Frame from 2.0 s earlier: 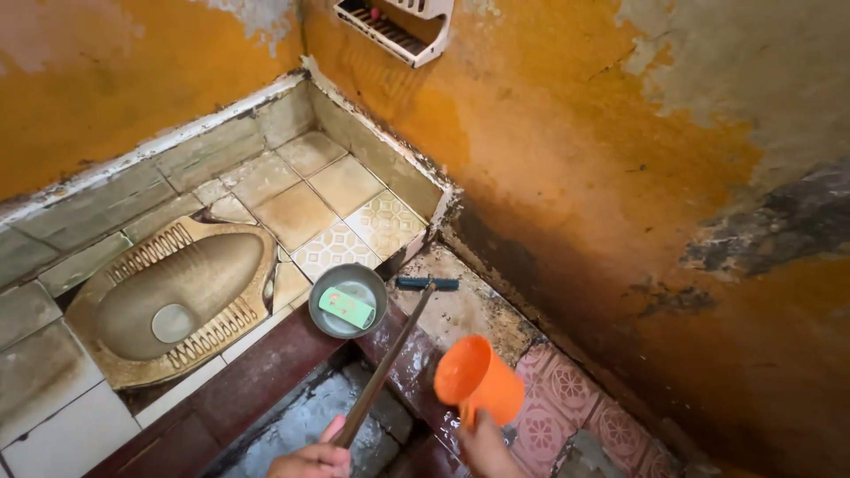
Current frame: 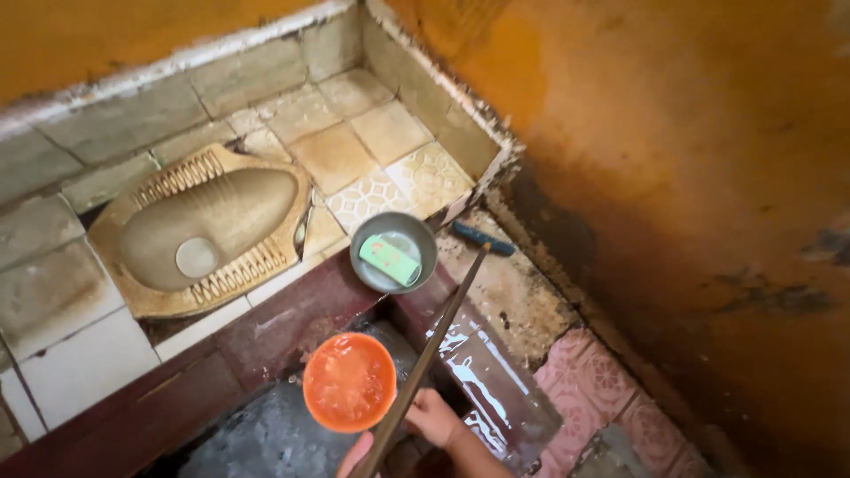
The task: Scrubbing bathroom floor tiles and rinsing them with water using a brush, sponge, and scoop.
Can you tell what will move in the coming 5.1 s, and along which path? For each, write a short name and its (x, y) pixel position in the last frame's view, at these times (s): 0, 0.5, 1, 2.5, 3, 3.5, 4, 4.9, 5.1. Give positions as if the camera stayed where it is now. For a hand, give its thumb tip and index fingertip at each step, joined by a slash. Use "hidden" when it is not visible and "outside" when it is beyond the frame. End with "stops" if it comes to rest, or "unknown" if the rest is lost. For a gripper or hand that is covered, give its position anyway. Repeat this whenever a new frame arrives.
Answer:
orange plastic water scoop: (349, 382) hidden hidden (10, 180) (348, 451) outside stops

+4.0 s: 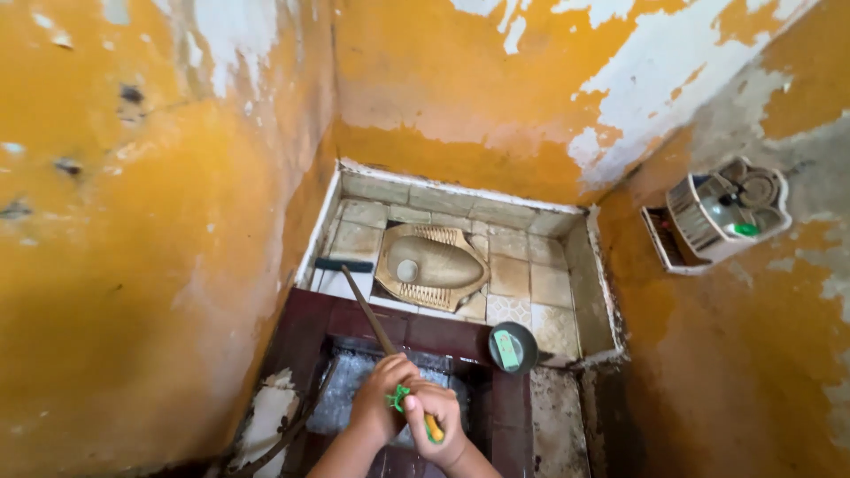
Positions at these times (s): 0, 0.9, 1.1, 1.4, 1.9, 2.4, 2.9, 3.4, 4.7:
long-handled floor brush: (381, 335) (353, 293) (348, 296) (346, 292) (355, 292) (359, 283) (359, 263) (371, 236) (462, 318)
left hand: (423, 387)/(414, 390) (393, 325)/(389, 329) (397, 326)/(394, 332) (391, 310)/(393, 314) (395, 332)/(400, 331) (392, 328)/(405, 313) (399, 307)/(401, 304) (415, 268)/(419, 278) (492, 341)/(503, 337)
right hand: (409, 396)/(417, 420) (364, 310)/(380, 341) (368, 304)/(374, 341) (360, 298)/(369, 330) (374, 306)/(391, 339) (371, 300)/(392, 333) (362, 297)/(376, 325) (384, 254)/(389, 285) (581, 339)/(587, 369)

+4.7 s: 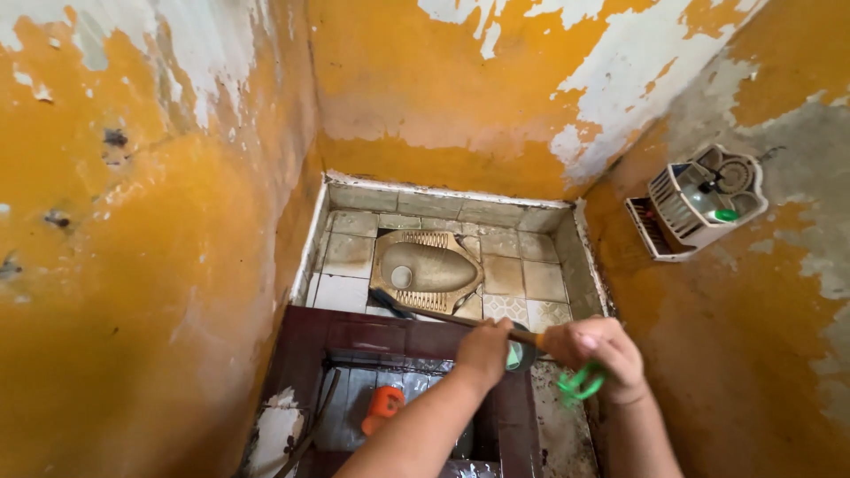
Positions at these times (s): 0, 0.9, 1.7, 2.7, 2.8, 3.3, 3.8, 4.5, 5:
long-handled floor brush: (465, 323) (484, 325) (459, 326) (386, 299) (384, 302) (387, 289) (434, 295) (462, 330) (511, 314)
left hand: (495, 342)/(505, 337) (496, 334)/(501, 330) (471, 341)/(481, 333) (392, 356)/(408, 314) (394, 335)/(406, 326) (397, 333)/(399, 321) (446, 327)/(460, 330) (476, 377)/(495, 380) (528, 334)/(535, 330)
right hand: (584, 338)/(592, 366) (551, 328)/(568, 358) (532, 337)/(550, 369) (433, 333)/(423, 360) (425, 341)/(426, 372) (414, 329)/(403, 352) (494, 322)/(509, 345) (556, 390)/(546, 410) (578, 300)/(589, 333)

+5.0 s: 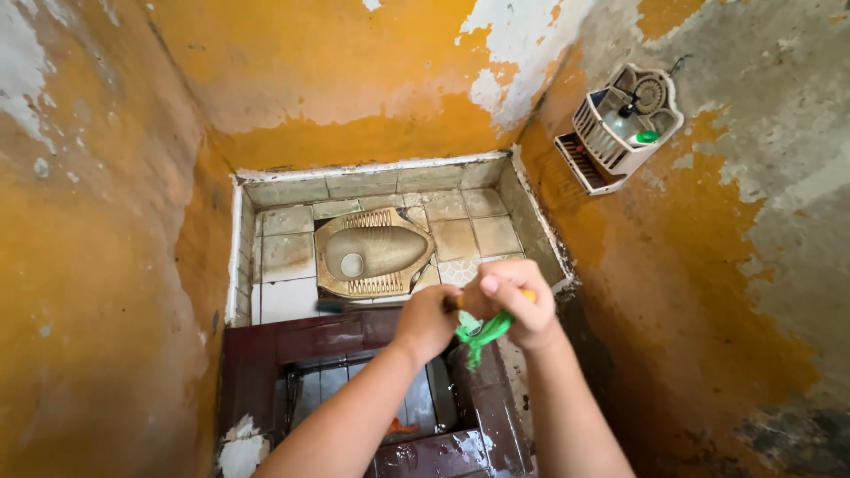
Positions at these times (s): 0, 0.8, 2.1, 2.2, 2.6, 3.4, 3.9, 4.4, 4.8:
long-handled floor brush: (425, 305) (313, 299) (343, 326) (355, 328) (420, 305) (416, 288) (529, 260) (522, 239) (513, 271)
left hand: (458, 314)/(465, 307) (352, 320)/(370, 308) (303, 387)/(315, 365) (317, 379)/(325, 353) (382, 376)/(384, 334) (350, 378)/(345, 340) (349, 379)/(341, 345) (384, 358)/(382, 327) (484, 341)/(486, 308)
right hand: (473, 288)/(494, 320) (403, 306)/(377, 308) (416, 380)/(414, 387) (442, 377)/(440, 378) (546, 326)/(534, 315) (516, 293)/(515, 282) (644, 264)/(630, 241) (574, 300)/(571, 290) (551, 329)/(549, 331)

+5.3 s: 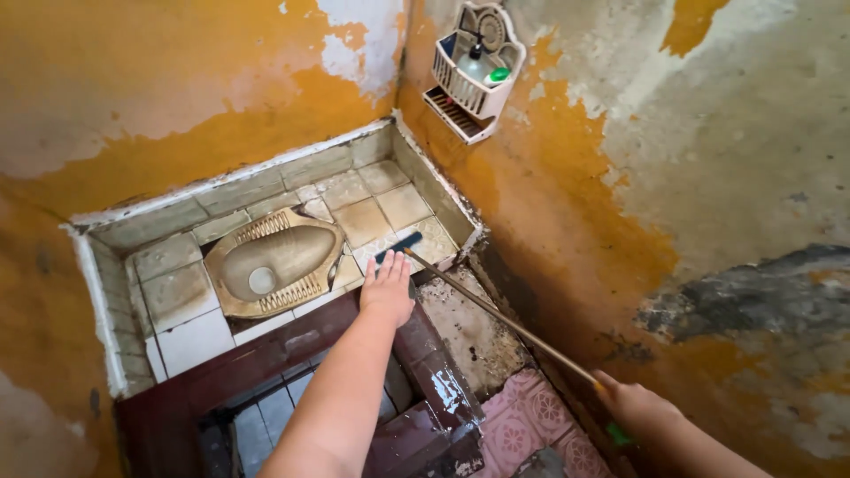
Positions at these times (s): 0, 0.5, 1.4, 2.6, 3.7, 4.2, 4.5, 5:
long-handled floor brush: (511, 323) (483, 272) (546, 357) (512, 325) (437, 249) (455, 278) (467, 296) (488, 327)
left hand: (412, 298)/(406, 261) (405, 327)/(404, 287) (491, 357)/(510, 321) (408, 353)/(405, 317) (366, 375)/(362, 338) (391, 364)/(389, 330) (403, 366)/(402, 331) (399, 382)/(396, 346)
right hand: (593, 385)/(591, 375) (542, 344)/(542, 335) (618, 441)/(621, 433) (607, 392)/(602, 382) (475, 310)/(473, 309) unknown

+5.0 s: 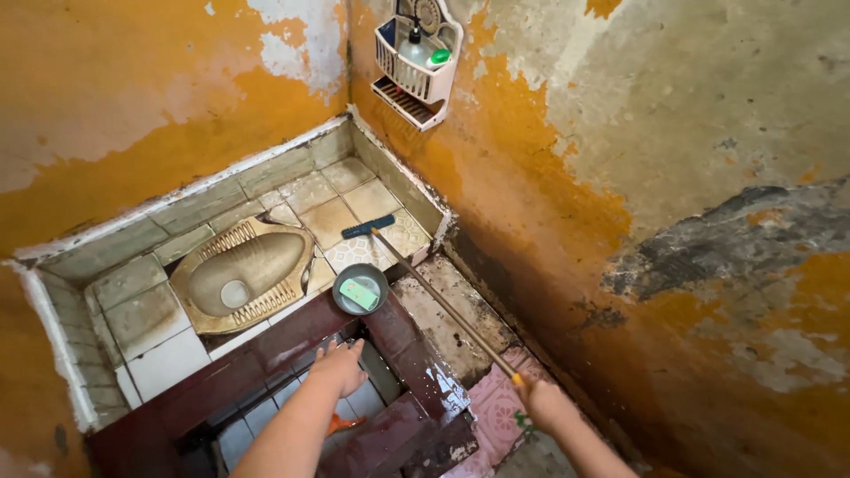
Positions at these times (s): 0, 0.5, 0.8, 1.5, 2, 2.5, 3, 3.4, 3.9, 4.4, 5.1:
long-handled floor brush: (449, 308) (501, 374) (512, 396) (474, 399) outside outside outside outside outside (569, 465) (517, 349)
left hand: (364, 373)/(360, 338) (408, 389)/(405, 348) (449, 421)/(458, 378) (461, 440)/(479, 383) outside outside outside outside outside outside (525, 376)/(530, 370)
right hand: (518, 385)/(519, 374) outside/(586, 476) outside (467, 439)/(472, 416) outside outside outside outside outside outside (536, 385)/(537, 375)

